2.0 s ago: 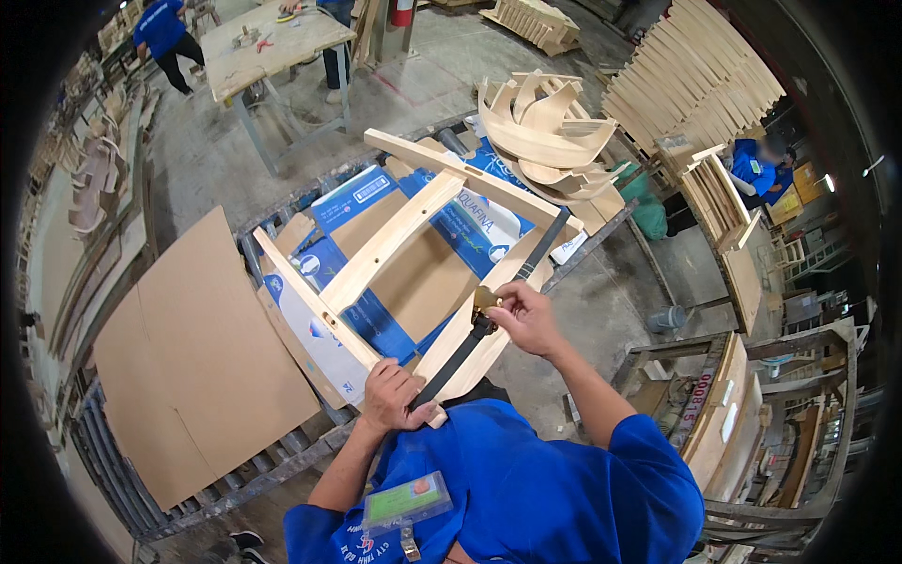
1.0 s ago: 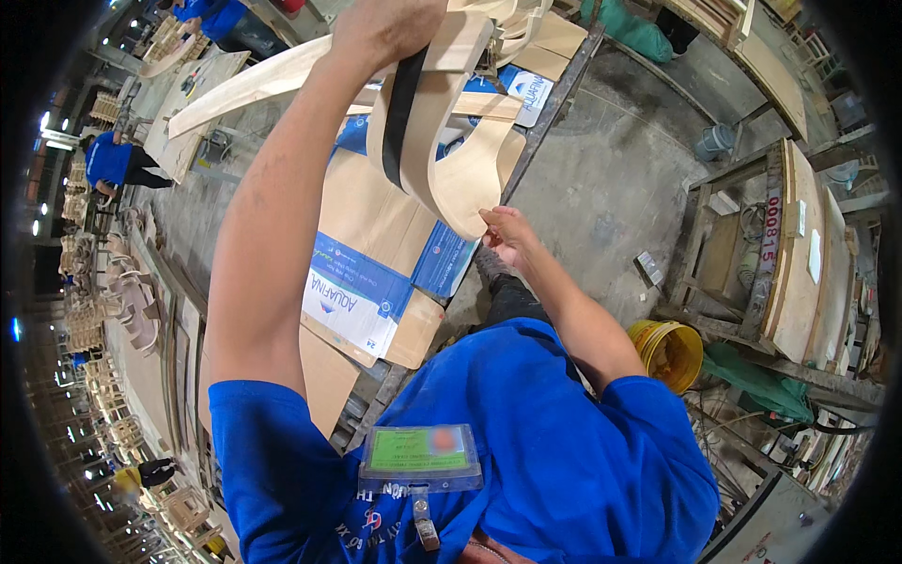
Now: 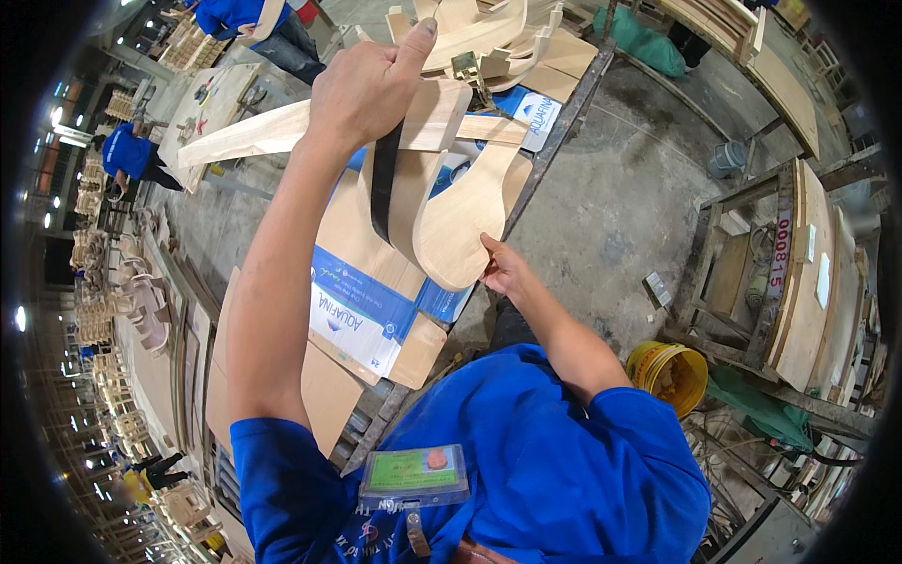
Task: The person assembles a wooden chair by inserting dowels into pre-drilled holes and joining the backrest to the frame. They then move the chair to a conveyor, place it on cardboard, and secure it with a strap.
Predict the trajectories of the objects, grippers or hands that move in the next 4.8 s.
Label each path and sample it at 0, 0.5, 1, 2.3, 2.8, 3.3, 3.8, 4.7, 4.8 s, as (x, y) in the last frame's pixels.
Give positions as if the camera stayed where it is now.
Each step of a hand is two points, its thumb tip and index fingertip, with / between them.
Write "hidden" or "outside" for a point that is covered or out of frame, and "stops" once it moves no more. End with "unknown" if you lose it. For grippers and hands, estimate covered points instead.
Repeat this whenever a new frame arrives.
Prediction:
wooden chair back frame: (416, 162) (384, 114) (347, 115) (309, 227) (297, 223) (292, 214) (283, 216) (272, 213) (273, 212)
black ratchet strap: (472, 78) (446, 131) (459, 97) (411, 194) (457, 181) (434, 161) (421, 192) (453, 176) (447, 175)
left hand: (435, 29)/(394, 94) (458, 1)/(432, 41) outside/(459, 19) (370, 304)/(341, 307) (383, 287)/(343, 298) (375, 255)/(348, 273) (379, 263)/(352, 279) (378, 241)/(360, 267) (378, 240)/(360, 267)
right hand: (481, 231)/(469, 236) (493, 229)/(486, 236) (470, 218)/(469, 195) (383, 163)/(397, 143) (432, 147)/(448, 153) (406, 92)/(413, 115) (386, 169)/(414, 154) (439, 93)/(455, 101) (423, 104)/(442, 107)

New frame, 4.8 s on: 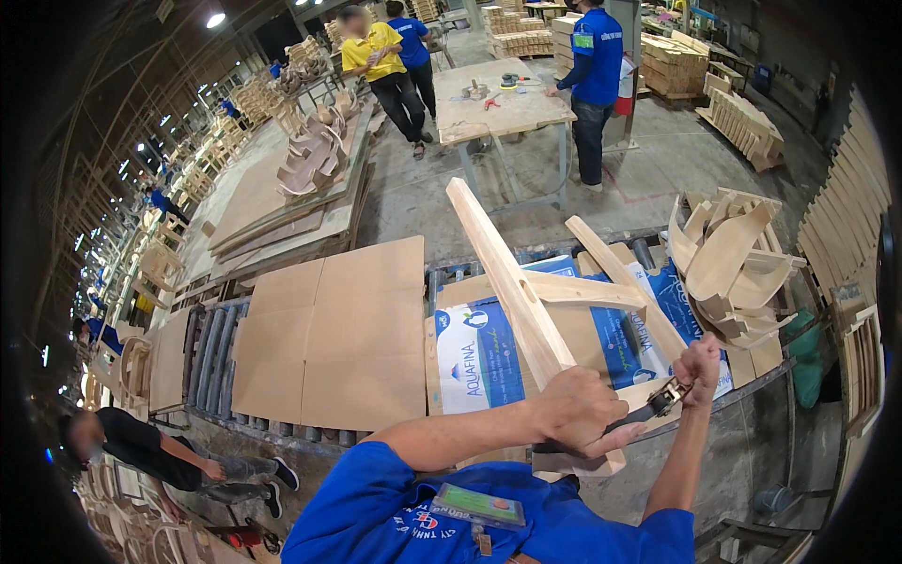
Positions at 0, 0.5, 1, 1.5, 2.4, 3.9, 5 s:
wooden chair back frame: (578, 317) (580, 319) (619, 348) (651, 383) (704, 451) hidden hidden
black ratchet strap: (664, 399) (652, 404) (670, 391) (736, 369) hidden hidden hidden
left hand: (629, 428)/(593, 422) (615, 426)/(588, 423) (642, 407)/(608, 409) (770, 336)/(703, 351) unknown
right hand: (699, 345)/(703, 356) (654, 367)/(669, 377) (696, 384)/(693, 389) (638, 452)/(627, 433) (640, 462)/(665, 443) outside unknown

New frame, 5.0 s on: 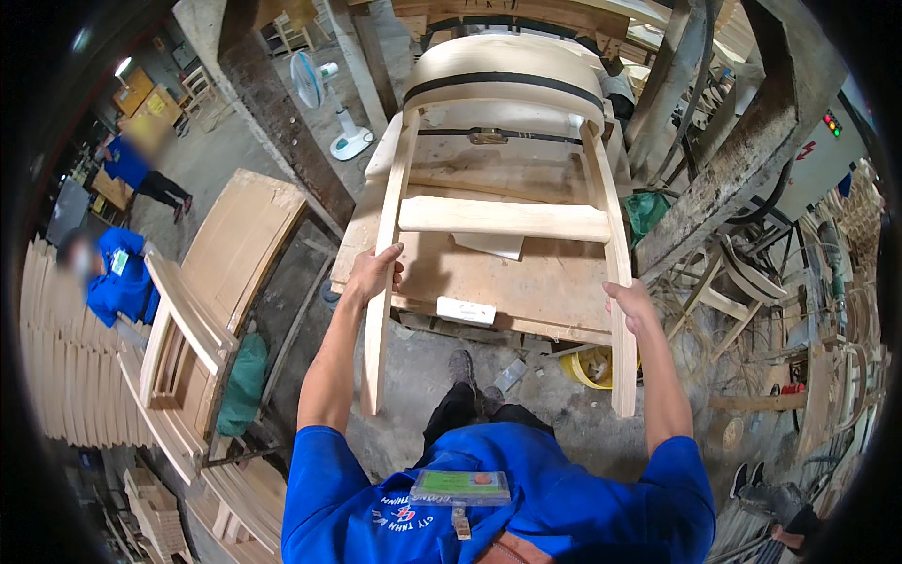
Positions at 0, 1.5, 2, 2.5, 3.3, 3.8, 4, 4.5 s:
wooden chair back frame: (502, 216) (494, 153) (491, 151) (497, 148) (503, 150) (505, 152) (496, 156) (486, 144)
black ratchet strap: (488, 137) (482, 91) (482, 90) (485, 91) (492, 88) (497, 89) (488, 91) (479, 88)
left hand: (401, 244)/(400, 256) (393, 189)/(399, 203) (391, 183)/(399, 197) (402, 184)/(412, 200) (437, 154)/(422, 138) (403, 207)/(399, 204) (394, 212)/(390, 207) (394, 184)/(382, 165)
right hand: (602, 284)/(604, 283) (599, 254)/(593, 269) (596, 246)/(587, 264) (606, 236)/(595, 261) (604, 247)/(592, 266) (604, 246)/(594, 266) (600, 254)/(590, 277) (599, 245)/(584, 269)

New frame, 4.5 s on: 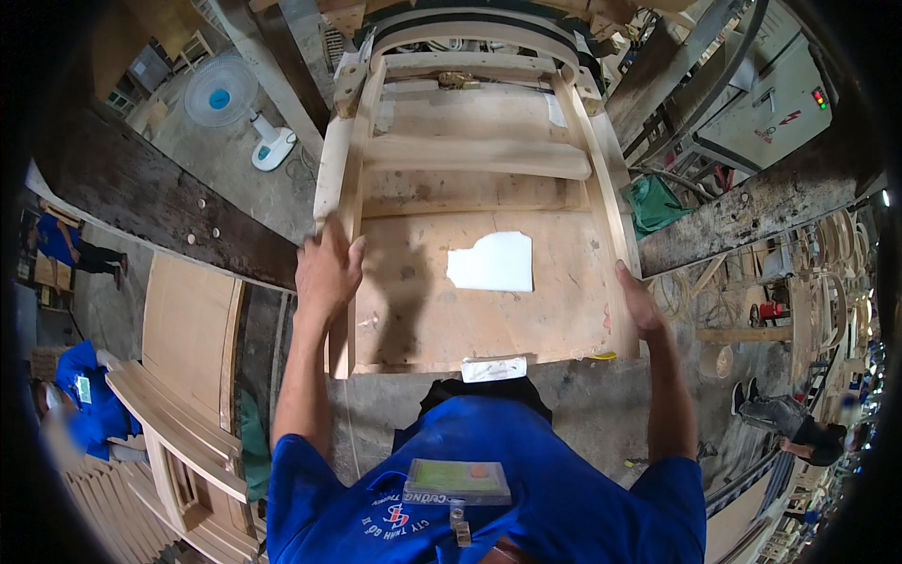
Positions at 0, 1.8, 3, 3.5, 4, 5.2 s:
left hand: (365, 235)/(341, 210) (372, 295)/(375, 288) (362, 281)/(368, 283) (363, 284)/(368, 289) (366, 285)/(372, 290) (368, 287)/(367, 280)

